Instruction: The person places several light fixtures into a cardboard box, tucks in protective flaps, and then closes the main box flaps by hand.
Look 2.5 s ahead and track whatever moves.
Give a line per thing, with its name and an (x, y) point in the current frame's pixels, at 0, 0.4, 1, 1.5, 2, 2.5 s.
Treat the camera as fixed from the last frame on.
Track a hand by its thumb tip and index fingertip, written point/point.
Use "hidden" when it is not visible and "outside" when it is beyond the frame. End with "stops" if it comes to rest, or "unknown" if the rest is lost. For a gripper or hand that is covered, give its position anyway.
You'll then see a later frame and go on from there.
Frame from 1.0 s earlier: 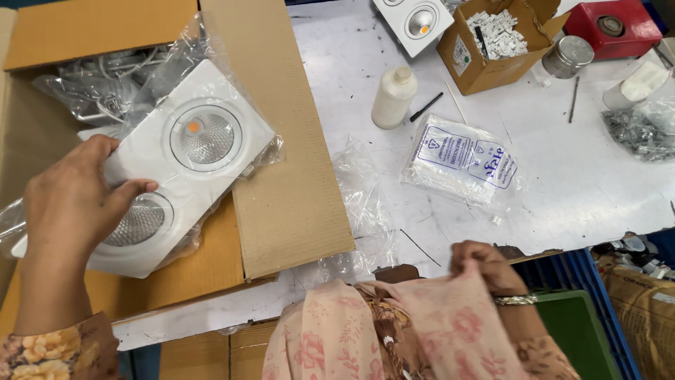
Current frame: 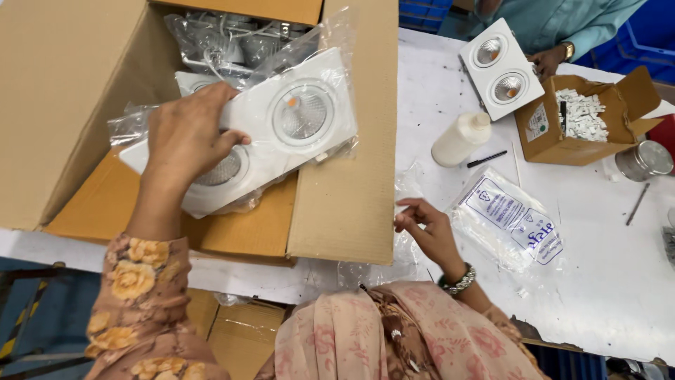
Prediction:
white twin spotlight fixture in clear plastic bag: (258, 132) (237, 131) (207, 68) (219, 86) (223, 91) (199, 99)
large brown cardboard box: (216, 132) (208, 145) (203, 139) (202, 135) (203, 130) (181, 141)
left hand: (251, 139)/(228, 101) (223, 118)/(207, 90) (198, 74)/(201, 72) (214, 105)/(221, 102) (219, 112)/(223, 101) unknown
right hand: (400, 221)/(397, 203) (374, 240)/(370, 217) (375, 236)/(368, 218) (373, 240)/(367, 224) (378, 237)/(373, 220) (305, 271)/(296, 197)

